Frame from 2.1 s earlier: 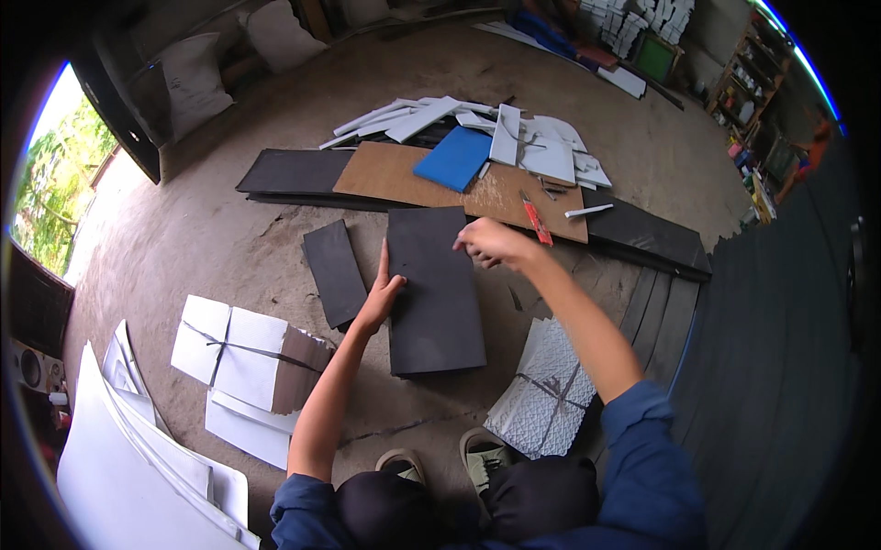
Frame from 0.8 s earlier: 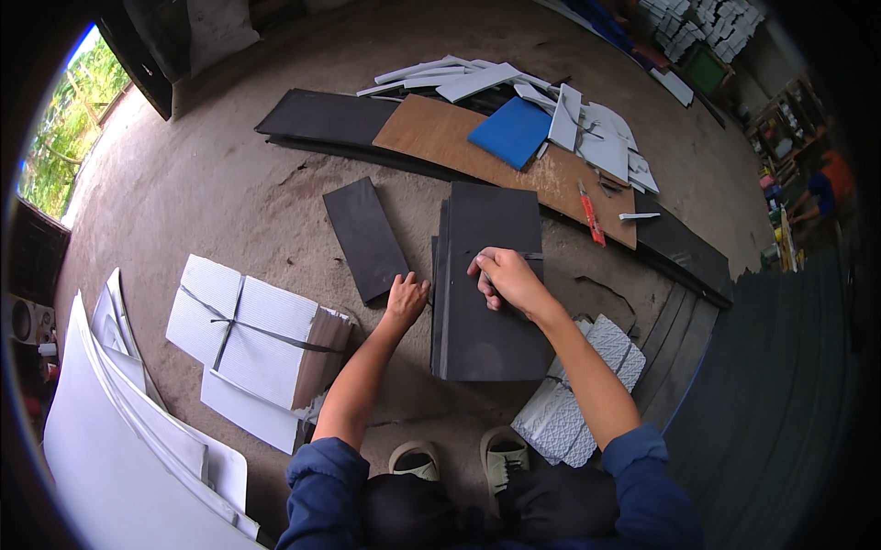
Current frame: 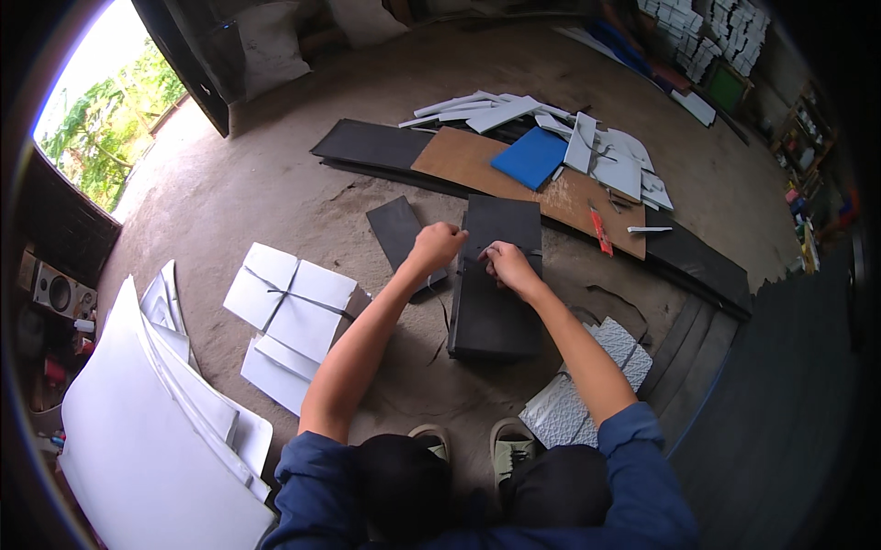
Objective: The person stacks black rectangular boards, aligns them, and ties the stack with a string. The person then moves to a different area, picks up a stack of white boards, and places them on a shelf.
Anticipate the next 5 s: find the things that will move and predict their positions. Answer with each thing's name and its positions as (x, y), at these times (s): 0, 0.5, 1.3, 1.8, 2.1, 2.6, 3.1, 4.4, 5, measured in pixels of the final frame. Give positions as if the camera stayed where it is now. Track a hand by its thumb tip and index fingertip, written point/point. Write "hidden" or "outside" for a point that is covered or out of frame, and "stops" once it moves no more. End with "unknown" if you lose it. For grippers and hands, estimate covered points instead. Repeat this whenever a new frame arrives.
gray tying string: (472, 256) (499, 256) (500, 254) (504, 254) (515, 243) (511, 255) (497, 246) (503, 247) (489, 273)
left hand: (466, 233)/(456, 241) (489, 244)/(487, 247) (497, 247)/(493, 245) (496, 250)/(488, 244) (495, 247)/(487, 243) (493, 240)/(486, 239) (493, 239)/(485, 239) (505, 239)/(500, 238) (459, 263)/(447, 261)
right hand: (490, 250)/(483, 261) (511, 247)/(507, 254) (503, 263)/(507, 257) (508, 257)/(514, 257) (553, 222)/(561, 242) (724, 230)/(722, 243) (504, 256)/(504, 241) (506, 247)/(503, 255) (531, 271)/(537, 278)

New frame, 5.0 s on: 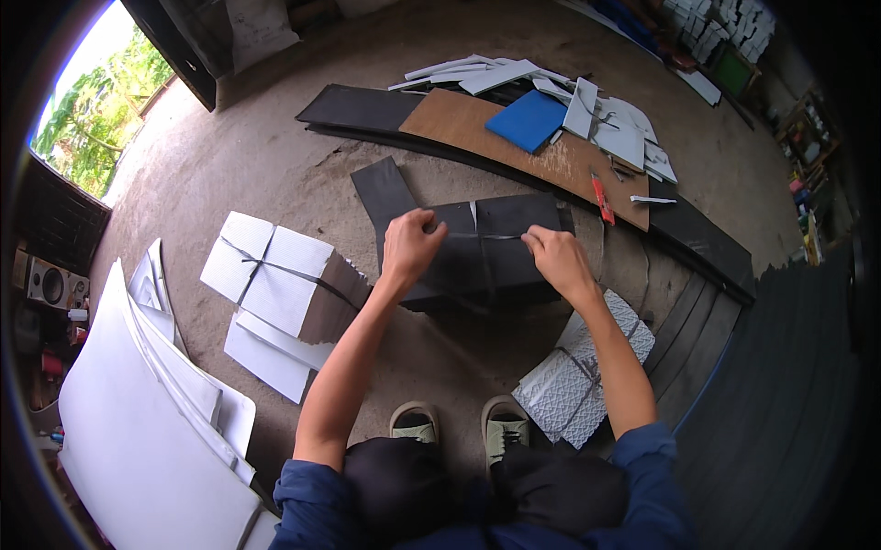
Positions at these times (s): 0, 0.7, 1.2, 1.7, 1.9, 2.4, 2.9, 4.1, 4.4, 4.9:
stack of black boards: (479, 253) (490, 249) (490, 249) (490, 249) (490, 249) (489, 256) (493, 250) (481, 224) (493, 227) (478, 250)
gray tying string: (479, 236) (493, 243) (492, 237) (490, 243) (495, 245) (503, 250) (507, 240) (484, 222) (494, 218) (478, 231)
left hand: (445, 225)/(432, 223) (427, 238)/(413, 239) (428, 220)/(415, 230) (420, 233)/(404, 242) (397, 240)/(379, 256) (393, 281)/(400, 288) (408, 279)/(416, 275) (404, 269)/(403, 280) (407, 192)/(402, 208) (440, 213)/(433, 225)
right hand: (526, 235)/(532, 243) (560, 247)/(564, 263) (557, 223)/(575, 237) (565, 233)/(583, 244) (581, 243)/(599, 256) (570, 273)/(561, 267) (558, 284)/(557, 269) (555, 260)/(563, 266) (570, 194)/(571, 211) (528, 207)/(518, 221)

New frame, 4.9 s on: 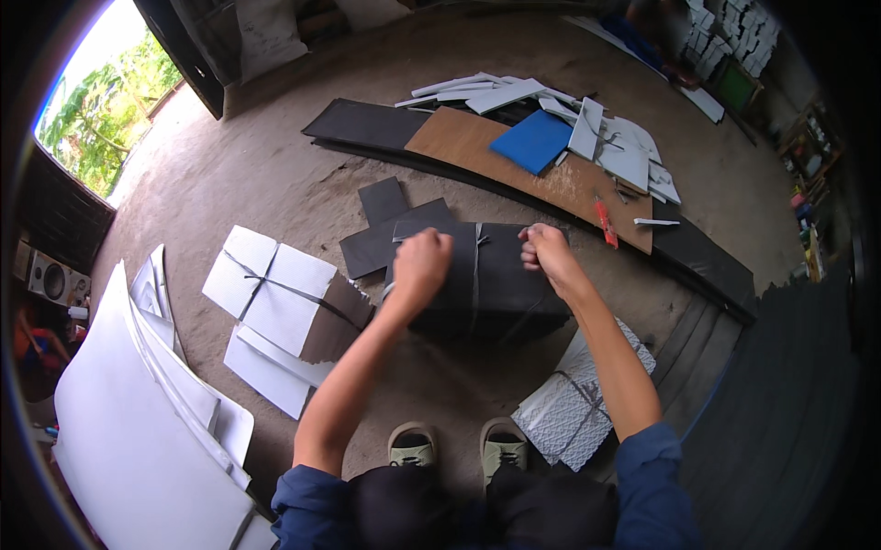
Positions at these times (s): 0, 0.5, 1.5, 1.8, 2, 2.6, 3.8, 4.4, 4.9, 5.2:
gray tying string: (479, 254) (474, 253) (480, 259) (478, 254) (478, 242) (490, 253) (489, 249) (502, 249) (480, 250) (483, 236)
left hand: (441, 235)/(434, 247) (472, 274)/(451, 268) (470, 268)/(455, 266) (456, 234)/(450, 244) (473, 229)/(467, 241) (473, 236)/(470, 239) (493, 260)/(479, 235) (512, 261)/(504, 260) (478, 152)/(461, 180) (483, 167)/(477, 174)
right hand: (529, 231)/(519, 244) (483, 244)/(478, 243) (481, 262)/(490, 254) (502, 258)/(505, 243) (482, 246)/(473, 230) (543, 222)/(560, 216) (511, 265)/(527, 253) (510, 226)/(527, 230) (541, 177)/(535, 199) (523, 180)/(495, 184)

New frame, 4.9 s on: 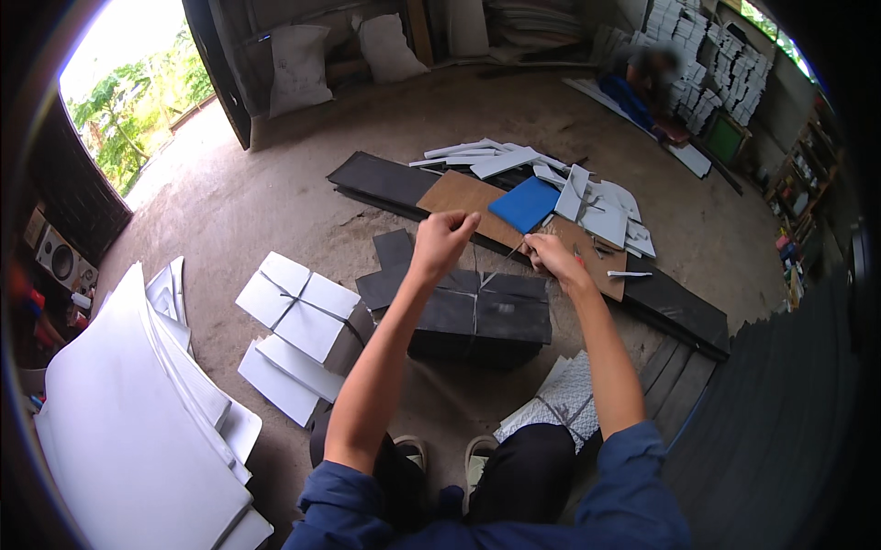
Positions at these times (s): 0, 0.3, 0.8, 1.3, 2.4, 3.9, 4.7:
left hand: (482, 219)/(469, 237) (485, 229)/(480, 234) (499, 253)/(494, 253) (501, 251)/(492, 243) (426, 245)/(419, 249) (471, 268)/(473, 269) (492, 279)/(483, 285)
right hand: (527, 238)/(522, 254) (513, 239)/(493, 241) (517, 258)/(502, 248) (510, 252)/(510, 247) (563, 261)/(565, 278) (488, 296)/(487, 308) (489, 334)/(492, 342)

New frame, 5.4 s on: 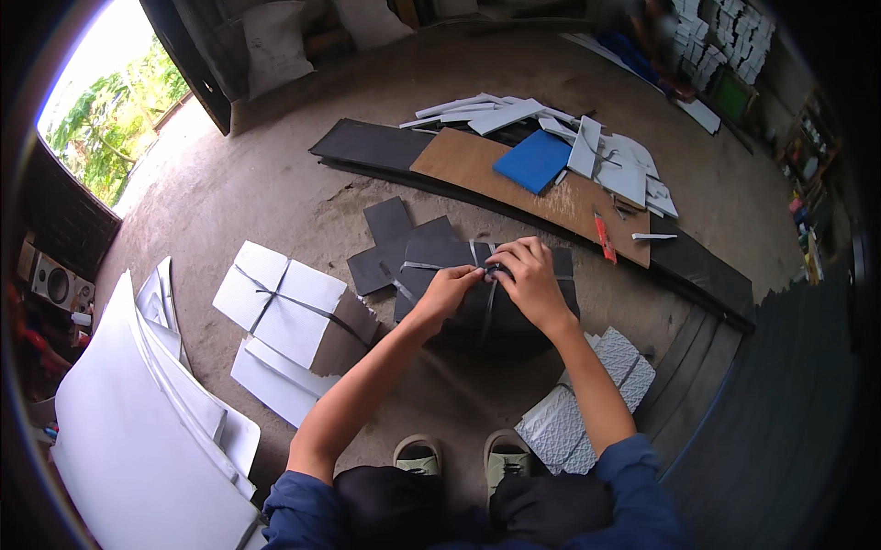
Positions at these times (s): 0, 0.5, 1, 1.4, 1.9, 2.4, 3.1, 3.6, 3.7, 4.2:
gray tying string: (490, 272) (493, 268) (490, 268) (499, 269) (497, 265) (491, 279) (515, 271) (502, 255) (502, 256) (491, 264)
left hand: (480, 272)/(488, 281) (486, 273)/(482, 267) (483, 261)/(479, 264) (482, 257)/(476, 255) (494, 250)/(474, 263) (467, 237)/(466, 239) (522, 274)/(510, 253) (513, 255)/(499, 246) (513, 255)/(498, 248) (499, 235)/(488, 245)
right hand: (498, 272)/(497, 262) (499, 268)/(499, 265) (553, 248)/(532, 248) (604, 268)/(605, 284) (533, 240)/(518, 256) (536, 288)/(537, 319) (582, 235)/(572, 257) (593, 243)/(600, 237) stops

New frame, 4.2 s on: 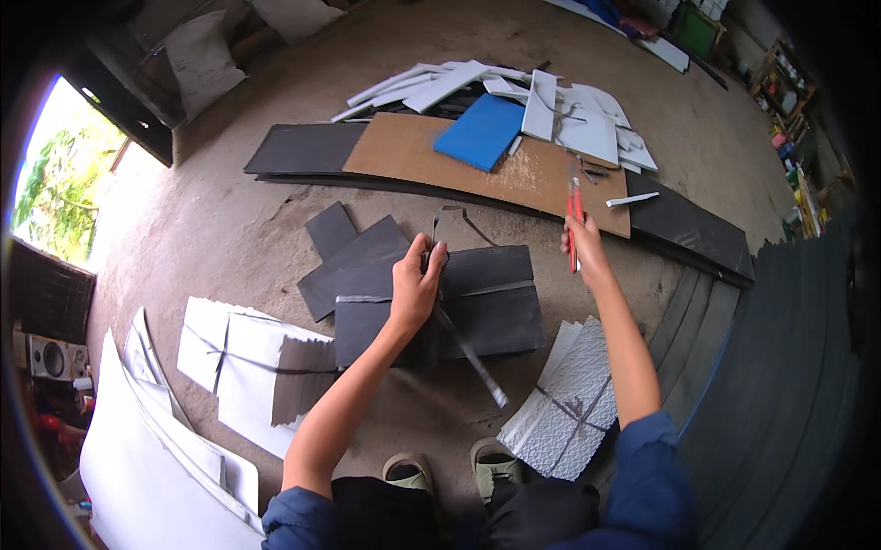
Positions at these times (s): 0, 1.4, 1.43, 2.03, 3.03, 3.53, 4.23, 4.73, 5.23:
gray tying string: (435, 282) (432, 308) (432, 307) (441, 299) stops
red utility knife: (574, 220) (434, 345) (429, 346) (503, 362) (546, 270) stops
gray string offcuts: hidden hidden hidden (395, 280) (460, 247) (502, 166) (549, 163) stops
left hand: (438, 246)/(429, 259) (418, 315)/(407, 320) (418, 316)/(408, 321) (375, 272)/(369, 284) (448, 219)/(459, 226) (500, 141)/(517, 146) (539, 147)/(535, 150) (405, 209)/(404, 199) (405, 308)/(402, 294)
right hand: (568, 219)/(567, 215) (438, 365)/(439, 328) (434, 363)/(435, 327) (514, 345)/(499, 351) (541, 289)/(557, 280) (538, 183)/(536, 168) (560, 154)/(564, 154) (477, 193)/(478, 188) (450, 301)/(440, 264)

